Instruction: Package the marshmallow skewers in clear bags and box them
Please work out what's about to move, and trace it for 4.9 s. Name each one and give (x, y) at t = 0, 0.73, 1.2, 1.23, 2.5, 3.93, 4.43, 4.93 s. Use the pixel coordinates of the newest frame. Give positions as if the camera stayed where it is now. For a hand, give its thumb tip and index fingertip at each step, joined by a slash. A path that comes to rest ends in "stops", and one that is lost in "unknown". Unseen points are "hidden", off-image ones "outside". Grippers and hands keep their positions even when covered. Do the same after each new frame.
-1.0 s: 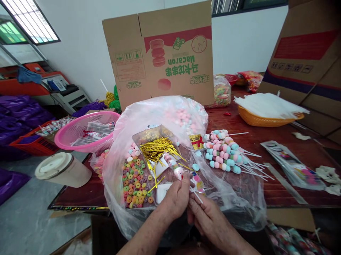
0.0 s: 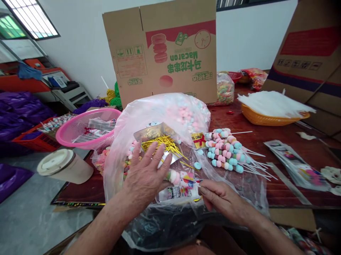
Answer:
pastel marshmallow skewer: (173, 176) (167, 216) hidden hidden (174, 209) (181, 173) hidden hidden
clear printed candy bag: (177, 178) (168, 213) hidden hidden (174, 207) (181, 175) hidden hidden
left hand: (171, 180)/(171, 163) (181, 194)/(179, 207) (172, 211)/(175, 209) (170, 211)/(174, 208) (178, 184)/(179, 197) (188, 189)/(194, 194) (189, 187)/(189, 180) unknown
right hand: (200, 189)/(210, 210) (183, 189)/(177, 193) (178, 210)/(185, 224) (175, 207)/(183, 222) (183, 187)/(183, 167) (186, 193)/(188, 212) unknown

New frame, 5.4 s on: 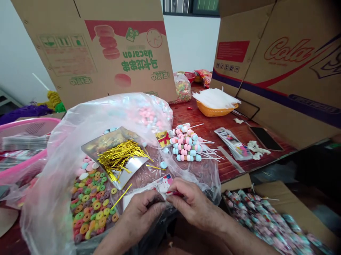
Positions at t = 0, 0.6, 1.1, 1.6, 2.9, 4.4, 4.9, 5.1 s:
pastel marshmallow skewer: hidden (190, 161) (187, 181) (158, 190) (134, 175) outside (118, 243) (126, 238)
clear printed candy bag: (152, 190) (156, 189) (151, 190) (127, 179) (136, 177) outside (118, 240) (127, 235)
gold twist tie: hidden hidden hidden hidden hidden (114, 189) (125, 207) (132, 205)
left hand: (166, 205)/(168, 206) (149, 195)/(156, 191) (145, 196)/(153, 187) (115, 171)/(120, 163) (157, 228)/(159, 211) (85, 228)/(86, 229) (130, 208)/(133, 214) (134, 212)/(137, 208)
right hand: (169, 195)/(171, 202) (209, 161)/(206, 165) (219, 179)/(206, 177) (179, 201)/(177, 209) (158, 196)/(160, 210) (118, 204)/(118, 210) (129, 207)/(117, 190) (136, 207)/(128, 184)

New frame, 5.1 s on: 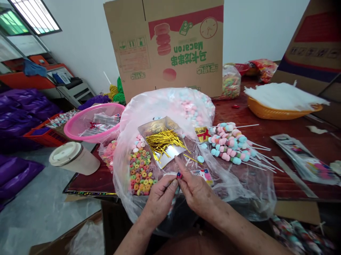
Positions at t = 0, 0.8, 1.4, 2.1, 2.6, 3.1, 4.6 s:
pastel marshmallow skewer: (173, 200) (177, 215) (186, 171) hidden hidden hidden hidden
clear printed candy bag: (173, 198) (178, 212) (185, 173) hidden hidden hidden hidden
gold twist tie: (177, 178) (186, 184) (180, 190) hidden hidden hidden hidden
clear printed candy bag: hidden hidden hidden (199, 177) (192, 164) (195, 167) (196, 171)
left hand: (180, 183)/(181, 182) (185, 185)/(178, 179) (179, 181)/(185, 186) (194, 176)/(191, 168) (192, 168)/(198, 170) (197, 173)/(198, 167) (187, 170)/(190, 171)
right hand: (180, 181)/(173, 161) (188, 189)/(190, 200) (183, 185)/(191, 200) unknown

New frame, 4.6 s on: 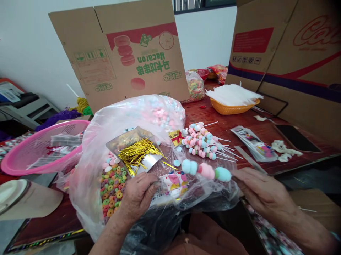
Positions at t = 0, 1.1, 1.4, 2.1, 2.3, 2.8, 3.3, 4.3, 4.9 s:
pastel marshmallow skewer: (206, 171) (187, 156) (197, 154) (197, 190) (194, 192) (189, 192) (177, 176) (163, 180) (153, 189)
clear printed candy bag: (165, 182) (171, 184) (163, 183) (167, 188) (167, 192) (175, 194) (168, 186) (154, 169) (135, 174)
left hand: (156, 184)/(160, 183) (170, 192)/(172, 194) (156, 187)/(161, 185) (165, 189)/(168, 187) (175, 203)/(173, 178) (185, 213)/(185, 197) unknown
right hand: (237, 181)/(225, 175) (186, 178)/(189, 190) (201, 178)/(200, 189) (229, 191)/(216, 193) (224, 191)/(212, 194) (217, 192)/(210, 198) (196, 193)/(190, 196) (175, 199)/(180, 215) (170, 208)/(175, 226)

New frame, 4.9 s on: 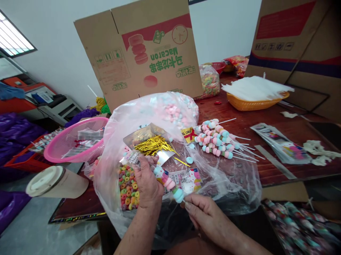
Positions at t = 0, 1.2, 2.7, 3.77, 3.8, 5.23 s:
pastel marshmallow skewer: (167, 182) (161, 157) (179, 212) (160, 207) (161, 207) (171, 152)
clear printed candy bag: (151, 166) (162, 158) (180, 211) (161, 204) (161, 204) (170, 155)
gold twist tie: hidden hidden hidden (156, 179) (157, 179) (171, 180)
left hand: (142, 153)/(151, 163) (181, 165)/(189, 172) (185, 215)/(186, 219) (165, 182)/(168, 186) (165, 184)/(168, 188) (146, 190)/(165, 202)
right hand: (184, 201)/(189, 219) (184, 186)/(181, 194) (188, 215)/(185, 213) (163, 185)/(152, 181) (163, 185)/(152, 178) (169, 187)/(172, 198)

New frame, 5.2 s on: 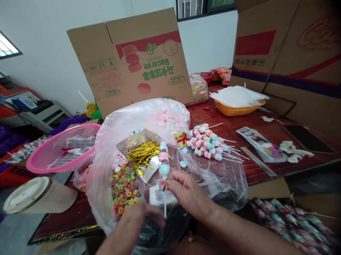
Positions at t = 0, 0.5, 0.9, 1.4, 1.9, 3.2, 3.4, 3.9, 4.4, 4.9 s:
pastel marshmallow skewer: (164, 157) (173, 170) hidden hidden hidden hidden hidden hidden hidden hidden
clear printed candy bag: (164, 160) (173, 172) hidden hidden hidden hidden hidden hidden hidden hidden
pastel marshmallow skewer: hidden hidden hidden hidden hidden (203, 151) (206, 154) (199, 168) (204, 172) (202, 179)
clear printed candy bag: hidden hidden (182, 186) (175, 177) (177, 176) (168, 169) (164, 173) (165, 174) (169, 178) (172, 180)
left hand: (141, 196)/(159, 208) (182, 197)/(179, 202) (179, 179)/(176, 174) (173, 172)/(176, 171) (178, 177)/(178, 183) (163, 177)/(169, 178) (156, 179)/(163, 177) (158, 178)/(164, 174) (161, 180)/(166, 178) (165, 177)/(171, 176)
right hand: (163, 191)/(167, 202) (171, 195)/(172, 192) unknown

